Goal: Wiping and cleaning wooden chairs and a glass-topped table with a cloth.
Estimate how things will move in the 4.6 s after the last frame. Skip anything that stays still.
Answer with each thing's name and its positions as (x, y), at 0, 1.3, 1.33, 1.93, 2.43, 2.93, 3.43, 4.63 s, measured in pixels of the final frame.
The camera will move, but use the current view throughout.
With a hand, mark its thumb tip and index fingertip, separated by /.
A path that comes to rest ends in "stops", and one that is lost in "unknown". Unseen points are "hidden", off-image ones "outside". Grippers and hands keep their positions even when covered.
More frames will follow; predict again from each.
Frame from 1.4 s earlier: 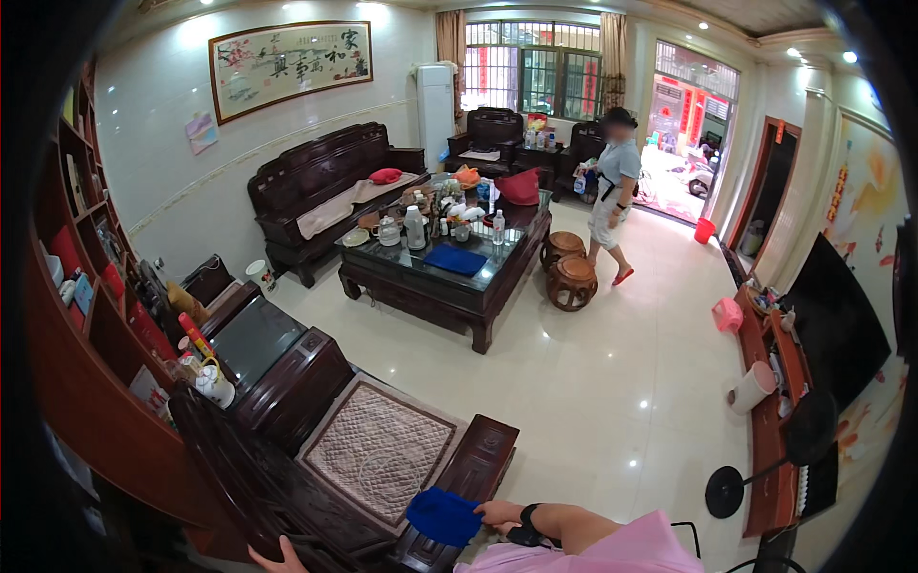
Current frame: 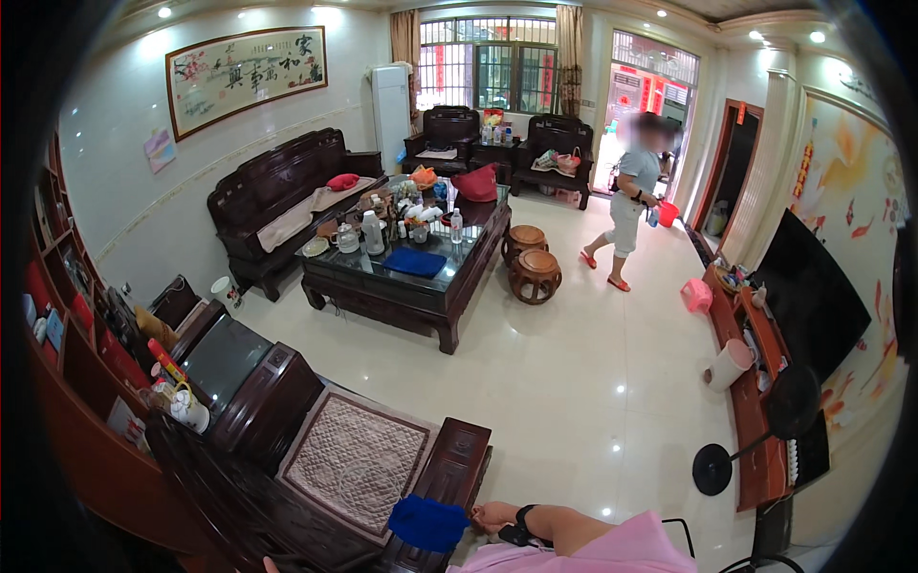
blue cleaning cloth mitt: (427, 523) (439, 515) (438, 518) (434, 517) (434, 517) (434, 515) (394, 517) (385, 547)
left hand: (264, 556)/(234, 557) (271, 556)/(239, 559) (271, 557)/(239, 559) (277, 555)/(245, 556) (277, 554)/(246, 556) (275, 552)/(245, 553) (279, 556)/(244, 557) (464, 559)/(475, 531)
right hand: (476, 517)/(479, 518) (485, 522)/(487, 525) (482, 522)/(484, 524) (454, 528)/(439, 520) (449, 526)/(444, 517) (447, 519)/(451, 514) (381, 494)/(386, 503) (360, 538)/(363, 547)

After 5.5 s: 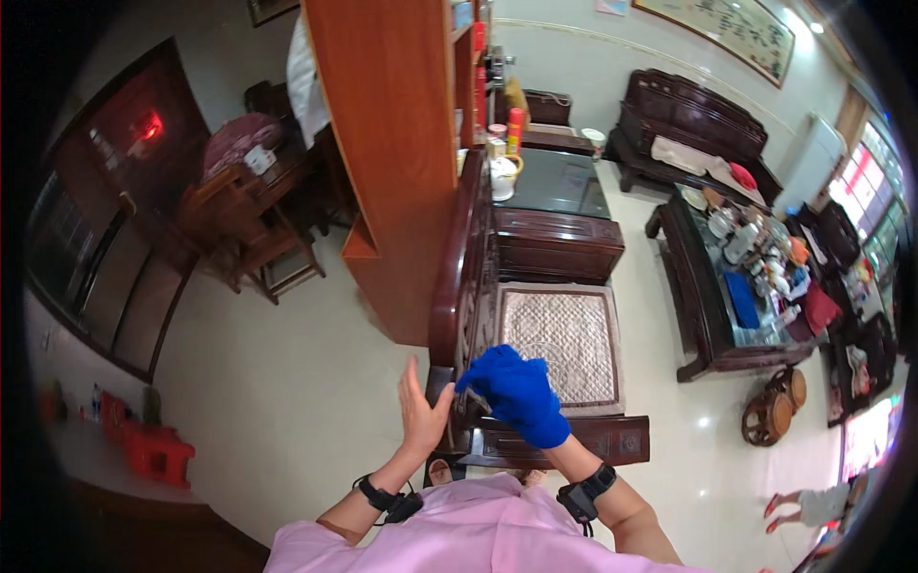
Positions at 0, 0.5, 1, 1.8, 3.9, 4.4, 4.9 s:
blue cleaning cloth mitt: (518, 394) (461, 307) (471, 245) (472, 242) (467, 245) (453, 238) (477, 241)
left hand: (454, 388)/(416, 357) (457, 392)/(430, 363) (453, 384)/(422, 352) (234, 510)/(234, 148) outside/(745, 557) (577, 529)/(657, 474) (384, 181)/(402, 173)
right hand: (484, 388)/(476, 378) (436, 298)/(432, 295) (451, 230)/(449, 227) (449, 223)/(450, 226) (449, 231)/(448, 229) (471, 210)/(472, 211) (456, 215)/(458, 219)

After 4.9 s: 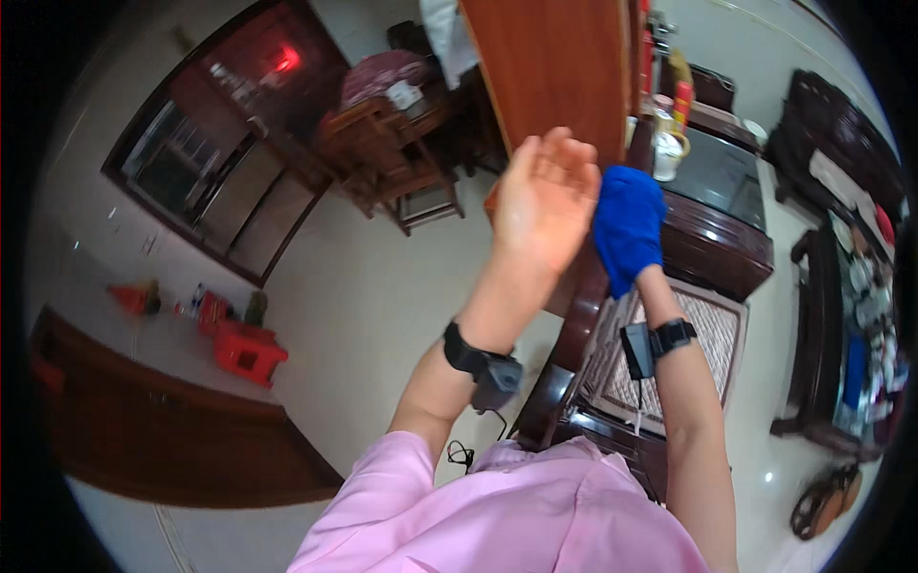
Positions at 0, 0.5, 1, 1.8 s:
blue cleaning cloth mitt: (628, 225) (636, 228) (650, 253) (637, 232)
left hand: (530, 139)/(555, 133) (521, 110)/(567, 89) (560, 103)/(620, 97) (592, 323)/(595, 283)

